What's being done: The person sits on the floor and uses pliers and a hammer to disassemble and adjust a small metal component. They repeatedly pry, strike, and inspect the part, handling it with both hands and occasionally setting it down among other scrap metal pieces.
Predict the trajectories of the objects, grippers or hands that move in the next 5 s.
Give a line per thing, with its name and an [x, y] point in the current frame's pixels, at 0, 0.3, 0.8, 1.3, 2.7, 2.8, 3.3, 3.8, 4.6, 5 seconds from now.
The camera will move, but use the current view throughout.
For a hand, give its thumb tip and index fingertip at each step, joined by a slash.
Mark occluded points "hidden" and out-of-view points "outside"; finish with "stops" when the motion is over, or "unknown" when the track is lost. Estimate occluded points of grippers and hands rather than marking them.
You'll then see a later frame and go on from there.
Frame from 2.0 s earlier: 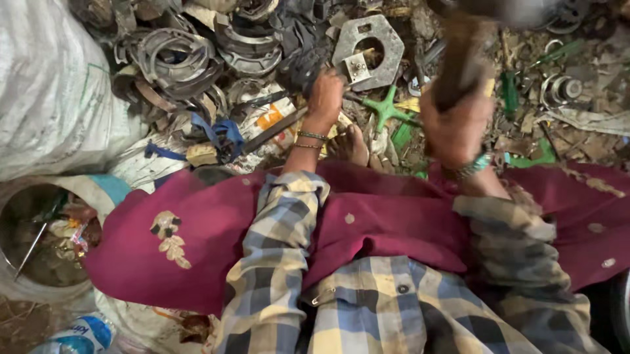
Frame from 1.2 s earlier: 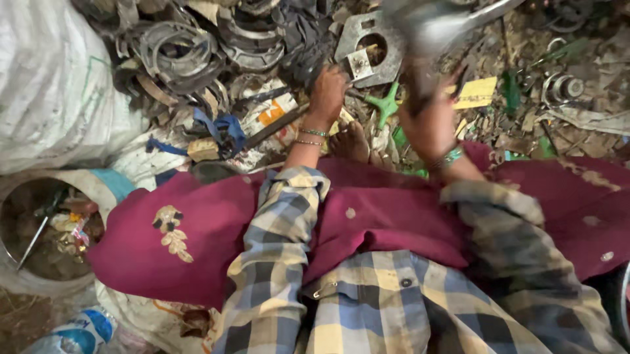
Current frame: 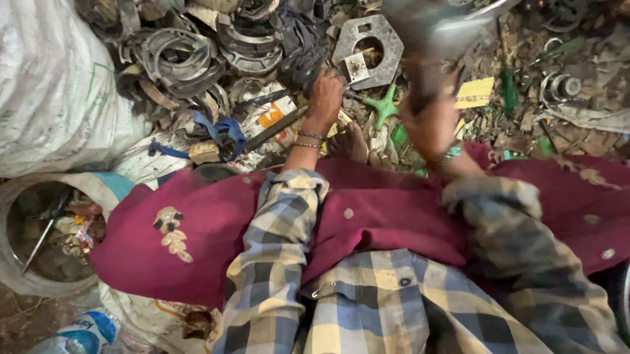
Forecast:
wooden-handled hammer: [426, 57] [416, 66] [547, 69] [567, 100] stops
red-handled pliers: [456, 82] [456, 82] [456, 82] [481, 72] [436, 58] [435, 57] [427, 59] [424, 60] [423, 63] [416, 72]
metal bracket with square plate: [355, 68] [356, 61] [377, 40] [413, 57] [413, 23] [416, 23] [410, 15] [409, 20] [416, 20] [399, 48]
left hand: [346, 82]/[344, 83] [341, 74]/[344, 71] [376, 40]/[367, 40] [400, 52]/[403, 65] [404, 39]/[397, 9] [413, 38]/[405, 2] [423, 37]/outside [427, 40]/outside [437, 34]/[415, 8] [404, 17]/[412, 40]
right hand: [408, 96]/[441, 71] [401, 110]/[420, 93] [495, 69]/[491, 71] [470, 78]/[499, 72] [445, 91]/[449, 49] [445, 92]/[447, 51] [435, 100]/[441, 52] [430, 103]/[442, 57] [429, 107]/[436, 96] [432, 108]/[442, 102]

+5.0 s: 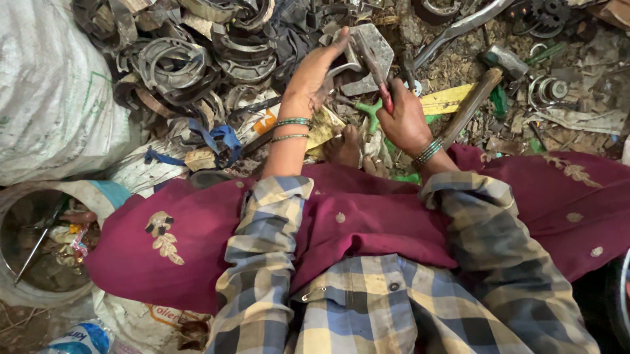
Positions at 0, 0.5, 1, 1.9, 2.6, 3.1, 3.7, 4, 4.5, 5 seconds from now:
red-handled pliers: [378, 77] [377, 78] [391, 68] [376, 66] [364, 81] [388, 67] [360, 82] [386, 66] [338, 104] [385, 92]
metal bracket with square plate: [346, 57] [348, 48] [366, 33] [349, 40] [334, 54] [369, 50] [327, 46] [363, 47] [298, 79] [364, 82]
left hand: [343, 31]/[359, 49] [335, 31]/[343, 26] [348, 59]/[341, 23] [336, 43]/[335, 49] [321, 51]/[320, 40] [373, 71]/[368, 59] [312, 41]/[310, 51] [364, 65]/[357, 65] [286, 51]/[282, 51] [370, 109]/[355, 104]
right hand: [384, 107]/[392, 101] [381, 109]/[390, 100] [386, 104]/[386, 94] [377, 108]/[377, 91] [369, 118]/[366, 102] [384, 100]/[381, 102] [364, 115]/[362, 99] [380, 102]/[380, 102] [349, 135]/[350, 113] [379, 132]/[376, 128]

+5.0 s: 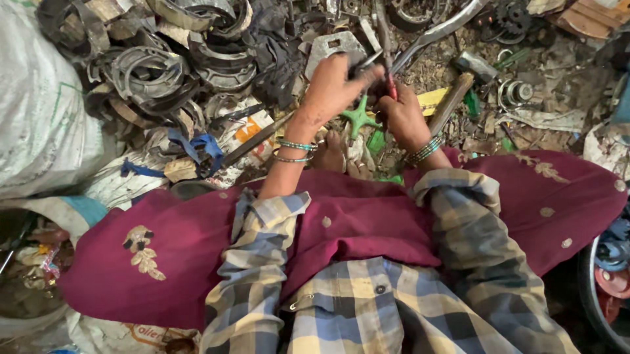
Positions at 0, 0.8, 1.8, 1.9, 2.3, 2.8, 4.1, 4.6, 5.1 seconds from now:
red-handled pliers: [388, 59] [362, 79] [427, 72] [428, 83] [435, 98] [453, 134] stops
metal bracket with square plate: [369, 44] [320, 48] [304, 51] [321, 53] [365, 72] [369, 77] [364, 77] [359, 75] [359, 75]
left hand: [377, 71]/[358, 71] [291, 26]/[298, 49] [281, 21]/[296, 26] [303, 28]/[315, 29] [367, 56]/[364, 61] [367, 57]/[360, 58] [353, 55]/[356, 60] [351, 53]/[347, 57] [349, 54]/[346, 59]
right hand: [382, 101]/[378, 97] [373, 112]/[372, 88] [428, 88]/[443, 80] [426, 92]/[449, 84] [404, 67]/[388, 89] [389, 77]/[375, 99] [383, 80]/[377, 80] [385, 86]/[395, 68] [379, 90]/[387, 74]

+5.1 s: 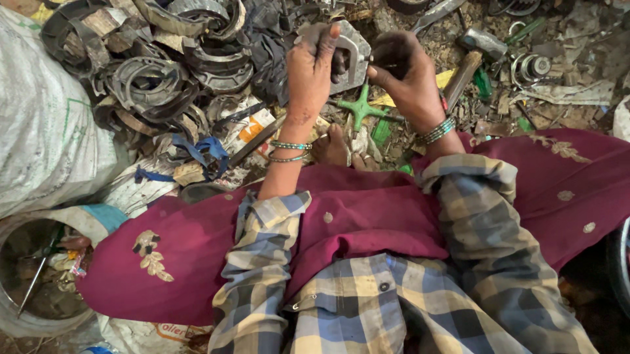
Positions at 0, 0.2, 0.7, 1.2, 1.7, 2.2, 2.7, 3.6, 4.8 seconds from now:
metal bracket with square plate: [350, 54] [357, 57] [360, 60] [354, 57] [357, 60] [354, 58] [361, 63] [359, 65] [349, 65]
left hand: [336, 32]/[337, 38] [343, 38]/[349, 39] [349, 37]/[350, 43] [337, 35]/[342, 45] [341, 36]/[345, 41] [336, 37]/[343, 44] [343, 42]/[350, 51] [344, 42]/[345, 43] [305, 36]/[322, 49]
right hand: [372, 68]/[380, 50] [380, 56]/[374, 63] [383, 54]/[375, 63] [379, 64]/[381, 56] [392, 54]/[387, 70] [382, 63]/[382, 52] [393, 52]/[387, 71] [385, 59]/[379, 69] [409, 50]/[395, 51]

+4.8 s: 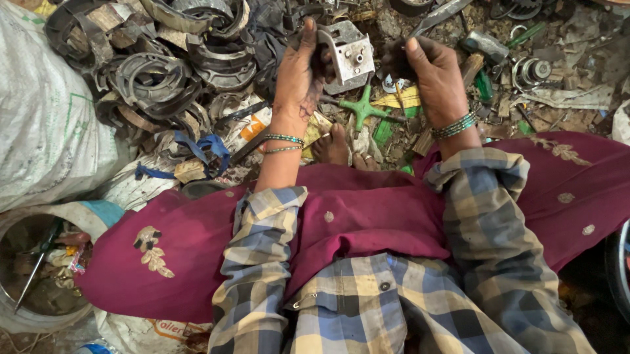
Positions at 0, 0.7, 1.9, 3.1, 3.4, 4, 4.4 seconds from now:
metal bracket with square plate: [351, 58] [356, 60] [381, 52] [381, 56] stops
left hand: [308, 27]/[325, 42] [325, 29]/[338, 47] [375, 71]/[376, 44] [371, 87]/[376, 45] [368, 85]/[369, 45] [369, 87]/[373, 47] [367, 89]/[373, 51]
right hand: [412, 44]/[398, 46] [366, 92]/[367, 42] [400, 53]/[380, 53] [401, 55]/[377, 55] [401, 54]/[377, 54] [412, 54]/[377, 55] [398, 56]/[377, 54]

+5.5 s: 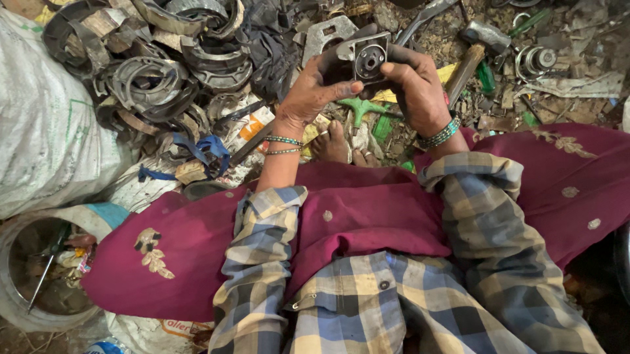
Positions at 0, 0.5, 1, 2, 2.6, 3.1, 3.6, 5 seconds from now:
metal bracket with square plate: [369, 60] [354, 63] [333, 56] [316, 48] [331, 50] [292, 46] [275, 74] [300, 108]
thin screwdriver with yellow on handle: hidden hidden [386, 68] [386, 68] [386, 47] [414, 5] [362, 76] [345, 114]
left hand: [360, 90]/[361, 57] [337, 53]/[367, 39] [320, 40]/[339, 29] [304, 35]/[320, 21] [303, 14]/[347, 26] [255, 23]/[280, 11] [224, 54]/[286, 48] [277, 93]/[280, 78]
right hand: [387, 67]/[369, 56] [369, 70]/[355, 55] [421, 32]/[415, 27] [412, 66]/[419, 62] [386, 62]/[401, 32] [441, 30]/[446, 7] [411, 92]/[402, 75] [383, 164]/[373, 137]

